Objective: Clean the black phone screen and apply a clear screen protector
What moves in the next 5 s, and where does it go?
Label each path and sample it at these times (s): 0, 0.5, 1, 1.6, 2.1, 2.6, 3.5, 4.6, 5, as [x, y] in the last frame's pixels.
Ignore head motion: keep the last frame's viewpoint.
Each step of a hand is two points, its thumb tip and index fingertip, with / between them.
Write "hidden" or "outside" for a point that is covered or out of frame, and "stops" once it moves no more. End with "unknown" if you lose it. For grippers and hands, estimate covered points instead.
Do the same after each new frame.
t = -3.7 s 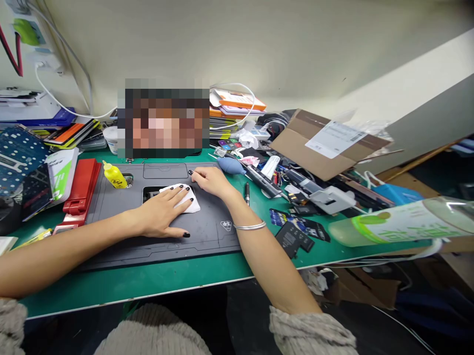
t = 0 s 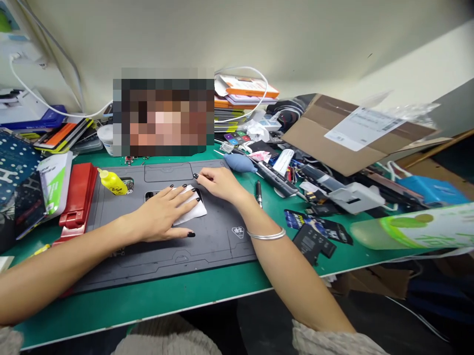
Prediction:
white cleaning wipe: [189, 205] [183, 202] [179, 204] [180, 209] [181, 208] [181, 211] [176, 217] [186, 214] [177, 218]
left hand: [191, 234]/[197, 202] [172, 204]/[170, 183] [164, 201]/[149, 194] [154, 186]/[149, 193] [158, 188]/[151, 195] [160, 191]/[153, 197] stops
right hand: [198, 177]/[202, 186] [197, 178]/[200, 185] [178, 191]/[181, 193] [172, 198]/[175, 203] [175, 201]/[177, 206] [179, 201]/[181, 207] [175, 207]/[179, 213] [184, 201]/[184, 206] [177, 211]/[178, 216]

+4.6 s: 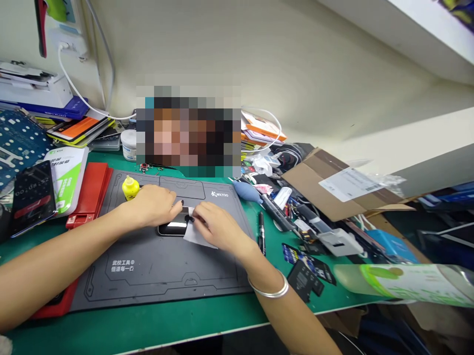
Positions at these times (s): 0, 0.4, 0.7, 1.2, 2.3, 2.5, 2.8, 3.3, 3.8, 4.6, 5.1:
white cleaning wipe: [196, 231] [188, 234] [203, 232] [198, 230] [184, 227] [173, 228] [169, 223] [179, 211] [178, 208] [171, 222] [176, 211]
left hand: [176, 204]/[166, 208] [175, 204]/[165, 207] [176, 203]/[165, 207] [176, 204]/[166, 207] [173, 204]/[167, 207] [168, 204]/[168, 205] [171, 206]/[170, 205] [180, 205]/[170, 203] [183, 203]/[171, 202] [181, 206]/[174, 202] [179, 208]/[175, 204]
right hand: [197, 218]/[195, 223] [189, 226]/[189, 232] [205, 218]/[201, 222] [205, 215]/[202, 222] [194, 227]/[186, 229] [180, 244]/[167, 231] [162, 254]/[158, 222] [163, 247]/[164, 215] [164, 246]/[165, 214] [165, 248]/[165, 225] [164, 245]/[167, 215]

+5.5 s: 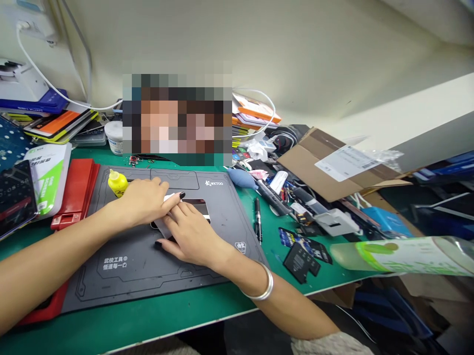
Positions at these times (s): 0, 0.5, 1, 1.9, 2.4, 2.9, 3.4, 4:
white cleaning wipe: [165, 216] [168, 210] [168, 212] [163, 218] [170, 218] [176, 207] [179, 206] [181, 208]
left hand: [178, 196]/[165, 195] [176, 199]/[164, 196] [178, 196]/[163, 195] [170, 200]/[164, 195] [165, 194]/[158, 194] [165, 200]/[160, 192] [164, 199]/[162, 191] [168, 201]/[179, 195]
right hand: [156, 242]/[156, 216] [154, 245]/[156, 209] [149, 255]/[152, 210] [158, 249]/[153, 219] [166, 249]/[174, 226] [190, 217]/[182, 216] [194, 198]/[187, 188] [194, 195]/[187, 187]

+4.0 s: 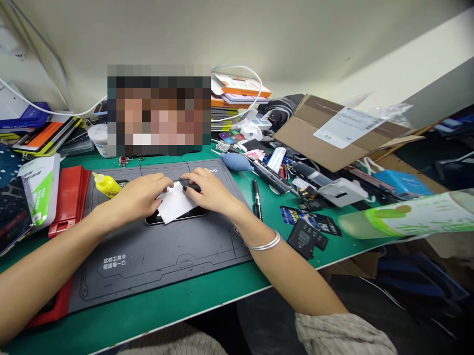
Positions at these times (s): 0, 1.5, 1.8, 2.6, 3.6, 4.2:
white cleaning wipe: [175, 202] [179, 194] [173, 208] [170, 196] [181, 195] [181, 203]
left hand: [160, 197]/[171, 190] [175, 205]/[173, 191] [178, 206]/[176, 195] [167, 189]/[171, 176] [167, 187]/[173, 180] [166, 194]/[168, 198]
right hand: [187, 188]/[180, 180] [191, 184]/[190, 184] [182, 196]/[181, 195] [178, 195]/[183, 190] [187, 193]/[187, 178] [192, 195]/[188, 191]

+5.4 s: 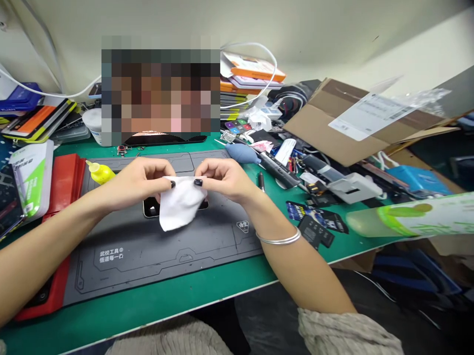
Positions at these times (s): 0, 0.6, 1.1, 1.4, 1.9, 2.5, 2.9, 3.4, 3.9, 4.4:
left hand: [174, 185]/[171, 191] [162, 184]/[162, 187] [159, 178]/[163, 180] [161, 181]/[164, 184] [167, 197]/[167, 201] [165, 186]/[167, 191] [164, 182]/[166, 186] [165, 191]/[165, 196] [166, 205]/[165, 211] [168, 209]/[168, 215]
right hand: [193, 184]/[197, 182] [194, 181]/[193, 185] [195, 176]/[193, 179] [195, 181]/[193, 184] [192, 197]/[194, 193] [196, 184]/[193, 188] [200, 181]/[199, 185] [203, 186]/[204, 191] [205, 197]/[207, 202] [206, 199]/[206, 203]

